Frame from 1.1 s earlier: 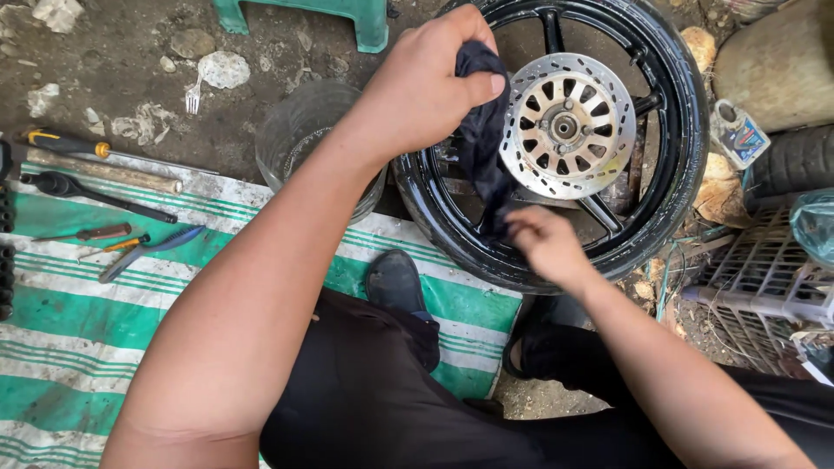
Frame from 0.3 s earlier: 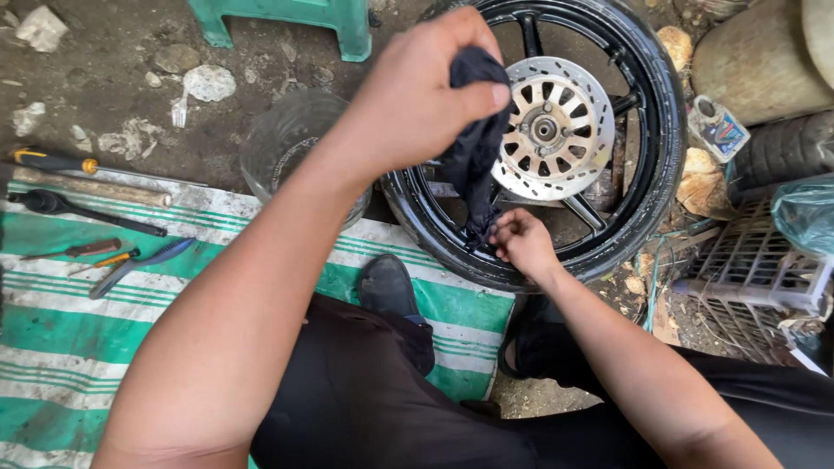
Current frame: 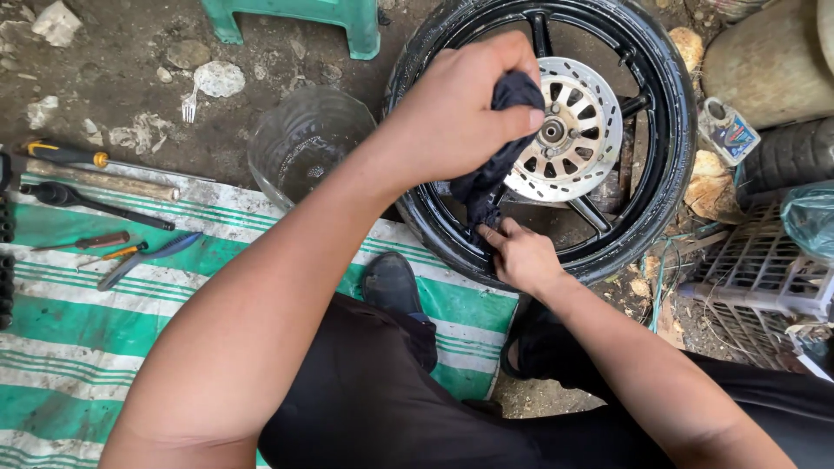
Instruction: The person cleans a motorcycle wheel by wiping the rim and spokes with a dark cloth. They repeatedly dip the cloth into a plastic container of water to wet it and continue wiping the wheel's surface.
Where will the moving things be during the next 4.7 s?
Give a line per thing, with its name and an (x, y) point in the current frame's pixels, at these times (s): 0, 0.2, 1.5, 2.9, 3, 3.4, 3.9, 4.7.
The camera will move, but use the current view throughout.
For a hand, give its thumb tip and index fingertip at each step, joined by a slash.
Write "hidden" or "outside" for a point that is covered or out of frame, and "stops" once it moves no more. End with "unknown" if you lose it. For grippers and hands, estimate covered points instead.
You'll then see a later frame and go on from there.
dark cloth: (498, 150) (536, 148) (499, 159) (477, 169) (476, 168) (472, 190) (472, 183) (463, 181)
left hand: (537, 116)/(530, 90) (560, 138)/(558, 110) (529, 120)/(526, 95) (486, 169)/(498, 150) (485, 171)/(498, 153) (486, 188)/(493, 166) (487, 183)/(495, 161) (473, 188)/(476, 170)
right hand: (496, 255)/(482, 229) (506, 232)/(497, 204) (485, 247)/(473, 236) (489, 243)/(506, 182) (484, 228)/(504, 191) (488, 243)/(500, 196) (475, 257)/(492, 201) (496, 204)/(492, 198)

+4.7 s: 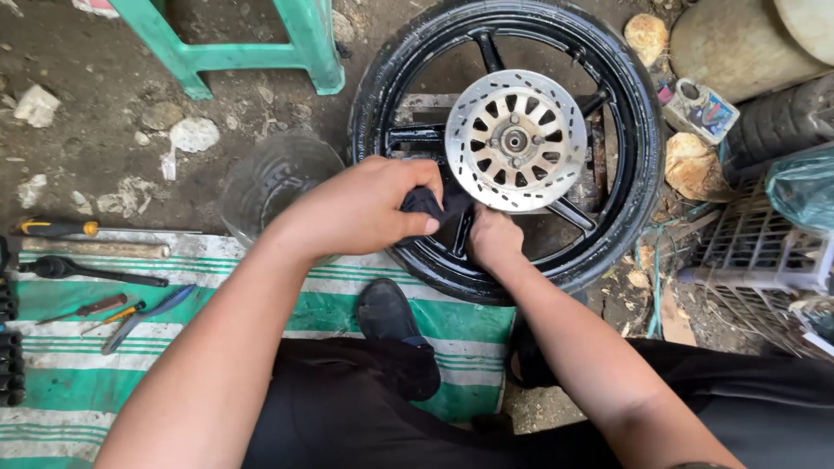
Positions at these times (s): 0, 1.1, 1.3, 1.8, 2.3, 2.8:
dark cloth: (438, 206) (427, 202) (434, 192) (465, 177) (473, 162) (510, 166)
left hand: (431, 227)/(434, 206) (421, 222)/(427, 202) (434, 202)/(442, 180) (438, 183)/(434, 166) (446, 184)/(447, 164) (448, 229)/(451, 211)
right hand: (480, 218)/(476, 211) (475, 241)/(472, 204) (463, 267)/(470, 235) (555, 147)/(552, 136) (516, 140)/(512, 128) (572, 135)/(568, 115)

